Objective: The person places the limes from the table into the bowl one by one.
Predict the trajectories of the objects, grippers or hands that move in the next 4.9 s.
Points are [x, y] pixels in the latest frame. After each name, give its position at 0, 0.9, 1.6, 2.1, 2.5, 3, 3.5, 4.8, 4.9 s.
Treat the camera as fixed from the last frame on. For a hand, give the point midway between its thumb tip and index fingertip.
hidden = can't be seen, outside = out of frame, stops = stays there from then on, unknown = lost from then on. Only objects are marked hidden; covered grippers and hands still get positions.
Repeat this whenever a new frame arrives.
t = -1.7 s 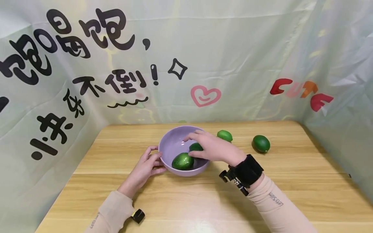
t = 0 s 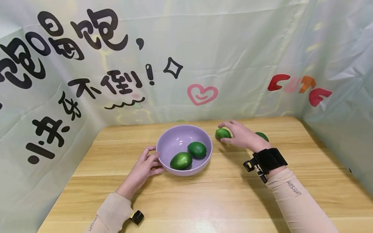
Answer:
small light green lime: [223, 135] [223, 134] [223, 135] [223, 135] [224, 136] [224, 138] [225, 139] [216, 128] [215, 128]
right hand: [223, 134] [222, 136] [222, 136] [223, 136] [223, 138] [224, 139] [225, 139] [216, 129] [215, 129]

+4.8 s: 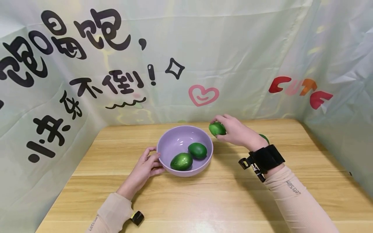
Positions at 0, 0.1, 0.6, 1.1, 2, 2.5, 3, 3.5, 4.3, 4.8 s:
small light green lime: [217, 129] [216, 129] [209, 129] [200, 131] [188, 137] [185, 140] [184, 141] [184, 143] [185, 146] [185, 147]
right hand: [217, 130] [216, 130] [209, 131] [200, 133] [187, 140] [184, 143] [183, 144] [184, 147] stops

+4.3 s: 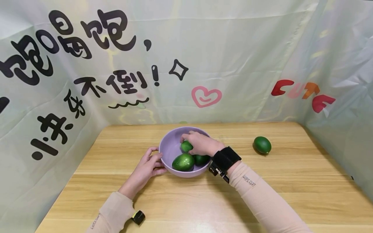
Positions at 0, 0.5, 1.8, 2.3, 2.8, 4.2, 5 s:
right hand: [188, 149] [188, 149] [193, 144] [204, 142] [221, 137] [254, 143] [256, 146]

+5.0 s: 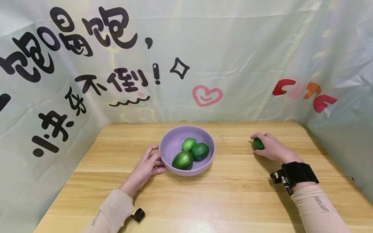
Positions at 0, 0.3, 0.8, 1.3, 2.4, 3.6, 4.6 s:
dark green lime: [260, 144] [260, 144] [260, 144] [259, 142] [245, 134] [227, 131] [214, 130]
right hand: [257, 146] [256, 146] [256, 146] [255, 144] [239, 136] [223, 133] [211, 133]

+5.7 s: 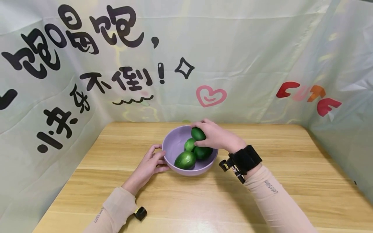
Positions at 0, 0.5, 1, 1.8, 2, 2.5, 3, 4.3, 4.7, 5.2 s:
dark green lime: [199, 135] [190, 136] [186, 137] [183, 138] [181, 139] [177, 141] [175, 143] [175, 147] [178, 149] [178, 149]
right hand: [195, 136] [186, 138] [183, 140] [180, 142] [179, 142] [176, 145] [173, 147] [173, 151] [177, 147] [187, 143]

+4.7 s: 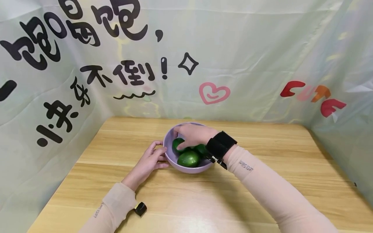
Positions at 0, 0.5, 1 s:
right hand: [179, 145] [189, 141] [210, 139]

